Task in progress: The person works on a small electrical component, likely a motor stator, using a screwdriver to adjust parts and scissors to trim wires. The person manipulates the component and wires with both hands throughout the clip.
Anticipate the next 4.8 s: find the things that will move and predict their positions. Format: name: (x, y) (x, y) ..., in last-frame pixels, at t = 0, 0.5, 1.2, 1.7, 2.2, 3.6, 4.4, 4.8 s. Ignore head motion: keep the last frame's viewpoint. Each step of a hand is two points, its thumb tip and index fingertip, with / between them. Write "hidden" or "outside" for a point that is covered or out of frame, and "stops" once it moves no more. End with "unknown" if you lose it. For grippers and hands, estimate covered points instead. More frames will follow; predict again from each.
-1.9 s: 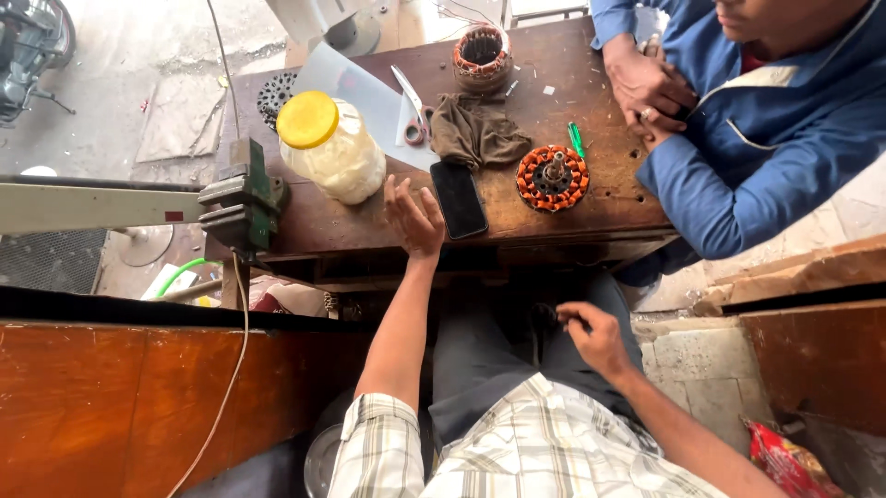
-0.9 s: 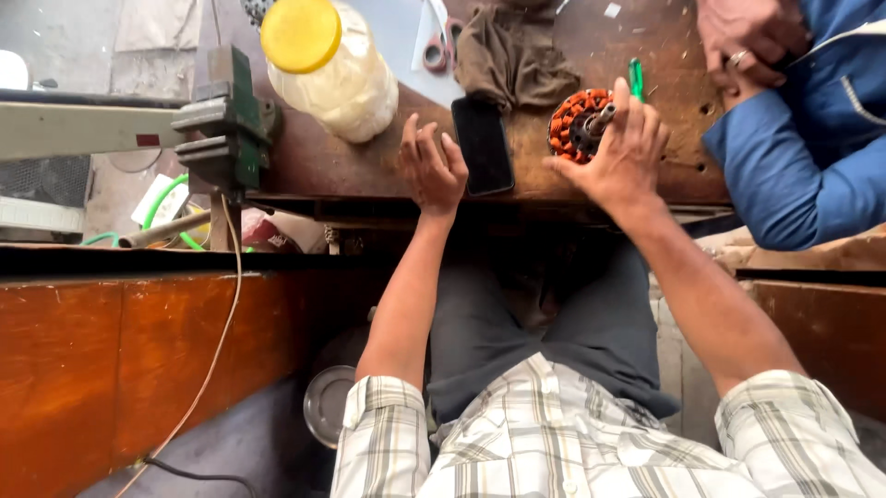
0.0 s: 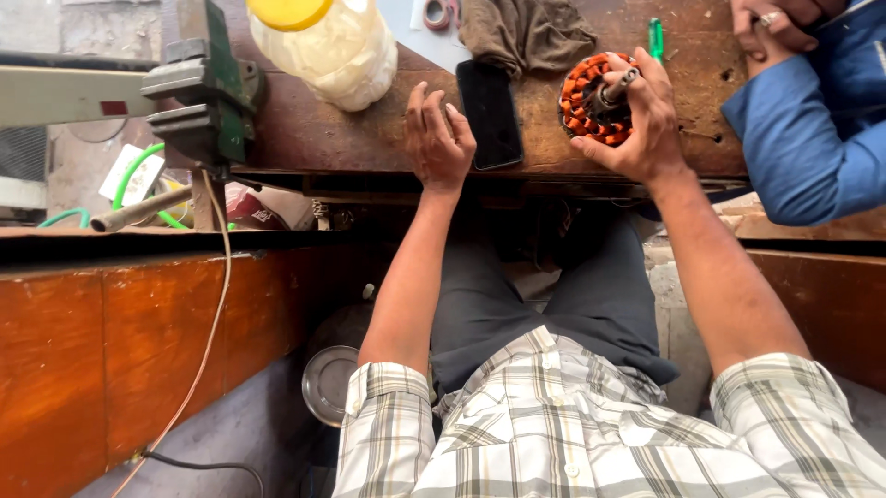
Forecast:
copper-wound fan stator with shaft: (601, 100) (609, 90) (617, 80) (608, 84) (604, 88) (585, 86) (607, 75) (606, 69)
left hand: (449, 107)/(440, 92) (451, 105)/(443, 88) (451, 101)/(444, 85) (453, 100)/(448, 85) (452, 96)/(446, 80) (455, 104)/(445, 88) (463, 88)/(447, 67) (464, 88)/(450, 68)
right hand: (574, 141)/(611, 81) (576, 134)/(586, 125) (578, 122)/(582, 118) (575, 122)/(582, 113) (578, 126)/(576, 110) (565, 139)/(600, 70) (593, 121)/(599, 126) (570, 110)/(577, 105)

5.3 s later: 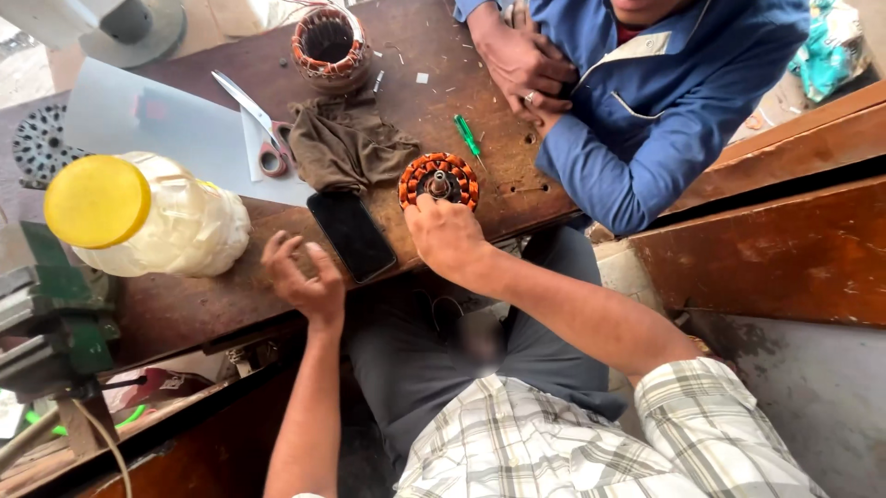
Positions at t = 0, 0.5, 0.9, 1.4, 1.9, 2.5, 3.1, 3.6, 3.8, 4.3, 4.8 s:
left hand: (309, 248)/(298, 240) (413, 246)/(378, 223) (399, 208)/(407, 187) (397, 240)/(405, 214) (348, 241)/(360, 198) (321, 217)/(369, 184) (428, 217)/(413, 188) (426, 200)/(420, 194) (425, 190)/(406, 180) (428, 185)/(415, 178) (423, 188)/(426, 157)
right hand: (419, 228)/(421, 224) (459, 201)/(464, 182) (468, 188)/(481, 159) (468, 196)/(471, 159) (475, 192)/(479, 155) stops

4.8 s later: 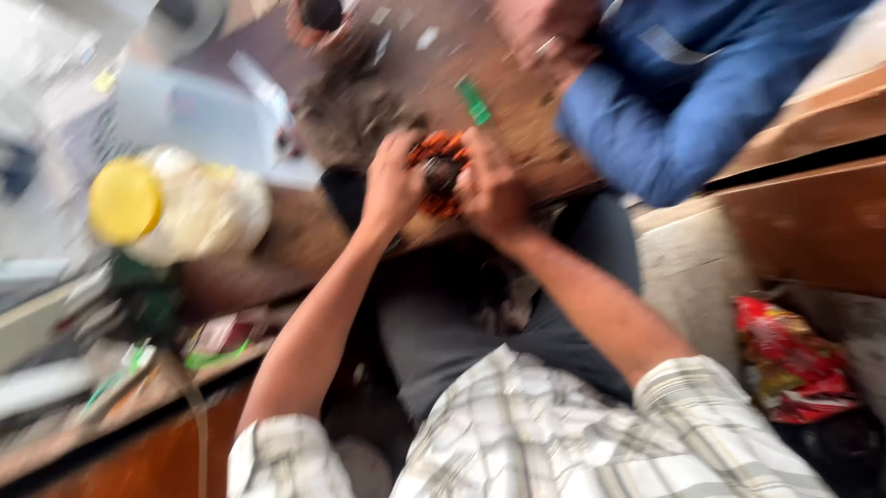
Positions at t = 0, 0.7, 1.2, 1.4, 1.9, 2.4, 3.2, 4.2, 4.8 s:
copper-wound fan stator with shaft: (440, 173) (448, 175) (443, 174) (430, 183) (434, 184) (423, 191) (440, 184) (423, 198) (431, 191)
left hand: (415, 166)/(416, 133) (427, 157)/(426, 141) (420, 198)/(388, 176) (456, 215)/(392, 184) (467, 217)/(391, 185) (467, 220)/(383, 188) (440, 199)/(437, 194) (462, 203)/(429, 189) (463, 304)/(460, 292)
right hand: (471, 169)/(474, 130) (474, 171)/(477, 132) (473, 169)/(477, 132) (456, 141)/(451, 121) (440, 152)/(443, 138) (446, 180)/(421, 150) (472, 134)/(461, 116) (403, 179)/(397, 169) (471, 246)/(452, 250)

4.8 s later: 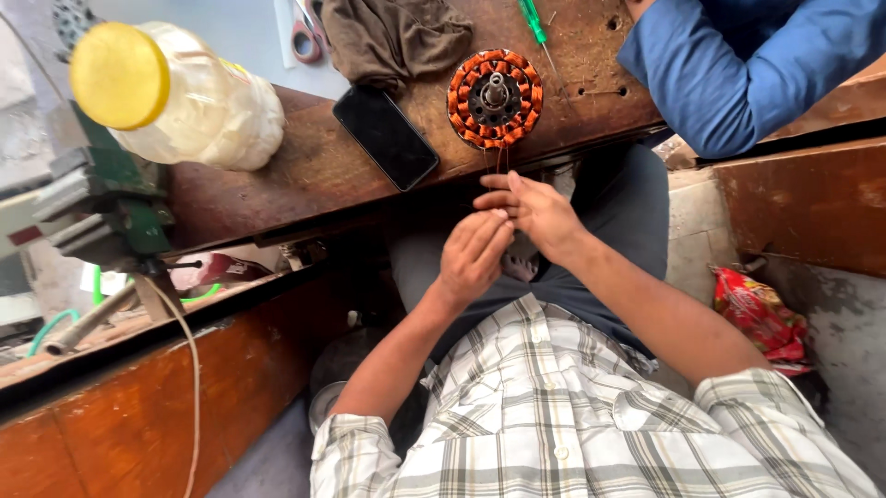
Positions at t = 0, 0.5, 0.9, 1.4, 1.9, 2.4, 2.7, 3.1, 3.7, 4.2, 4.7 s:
pink-handled scissors: (307, 28) (307, 28) outside (298, 8) (570, 233) (634, 231) (583, 243) (577, 258) (566, 258) (621, 95) (604, 84)
left hand: (504, 239)/(507, 224) (373, 131)/(357, 119) (339, 8)/(310, 2) (319, 16)/(301, 11) (562, 290)/(551, 241) (505, 154)/(513, 165) (490, 198)/(507, 203) (470, 245)/(488, 250) (473, 251)/(491, 263) (394, 188)/(410, 197) (492, 237)/(495, 260)
right hand: (515, 177)/(490, 182) (535, 233)/(525, 253) (602, 287)/(600, 258) (563, 307)/(552, 286) (543, 278)/(563, 208) (583, 283)/(600, 229) (591, 294)/(575, 238) (611, 292)/(565, 252) (599, 285)/(545, 253) (624, 121)/(621, 77) (513, 247)/(497, 227)

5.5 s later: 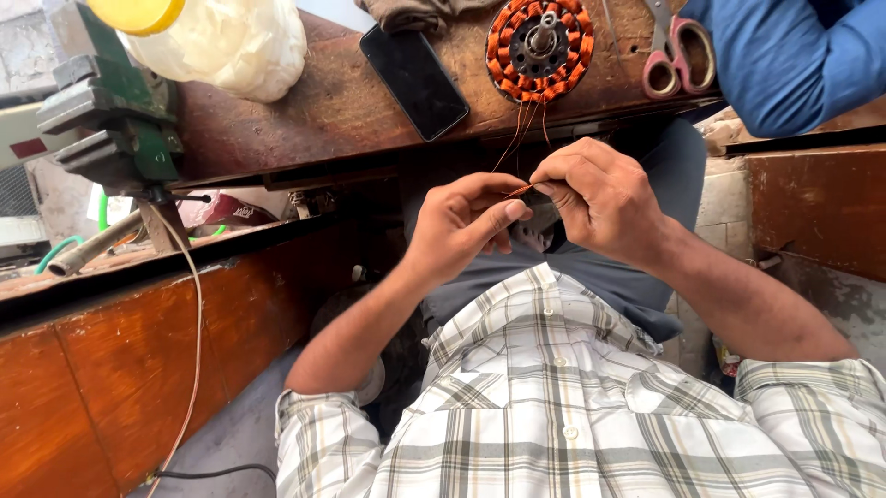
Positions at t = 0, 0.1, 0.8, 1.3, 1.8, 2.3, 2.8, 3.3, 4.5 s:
copper wire offcuts: (521, 191) (517, 186) (514, 187) (519, 195) (515, 200) (518, 196) (514, 196) (563, 202) hidden
left hand: (516, 206)/(524, 188) (510, 198)/(519, 186) (508, 194)/(509, 187) (511, 201)/(515, 194) (507, 200)/(512, 193) (510, 200)/(514, 193) (501, 203)/(510, 194) outside (353, 73)/(310, 39)
right hand: (539, 181)/(542, 174) (536, 182)/(539, 175) (522, 194)/(525, 178) (523, 202)/(527, 193) (521, 203)/(519, 197) (515, 203)/(514, 211) (532, 192)/(522, 217) (600, 199)/(585, 200) (528, 180)/(539, 162)

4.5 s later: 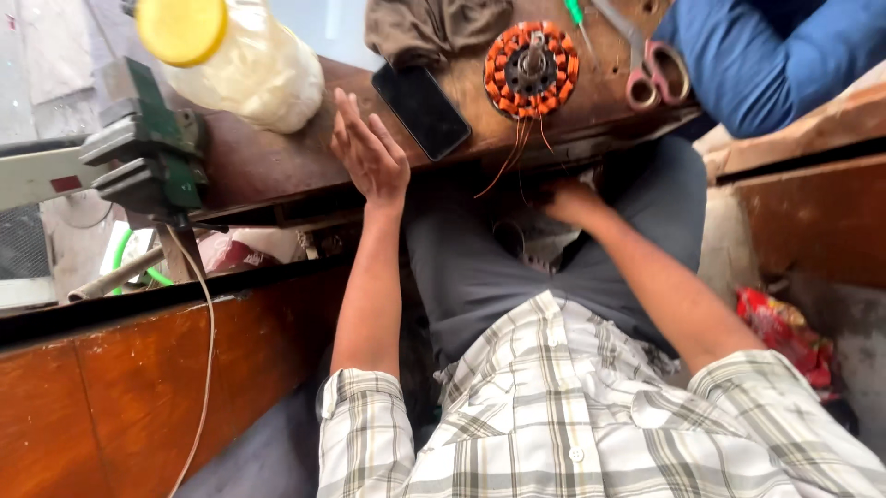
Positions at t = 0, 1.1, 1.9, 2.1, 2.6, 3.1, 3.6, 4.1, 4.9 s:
wooden drawer: hidden (574, 151) (580, 162) (601, 177) stops
left hand: (372, 114)/(335, 88) (381, 108)/(348, 89) (390, 109)/(369, 91) (391, 120)/(373, 102) (396, 114)/(383, 100) (396, 110)/(389, 95) (400, 105)/(393, 91) (399, 107)/(393, 94) (402, 111)/(397, 99)
right hand: (532, 204)/(540, 187) (528, 154)/(541, 150) (565, 200)/(579, 200) (585, 278)/(602, 272) (609, 187)/(605, 177) (570, 191)/(544, 171) (530, 200)/(513, 150) (609, 150)/(609, 134) (630, 141)/(643, 131)

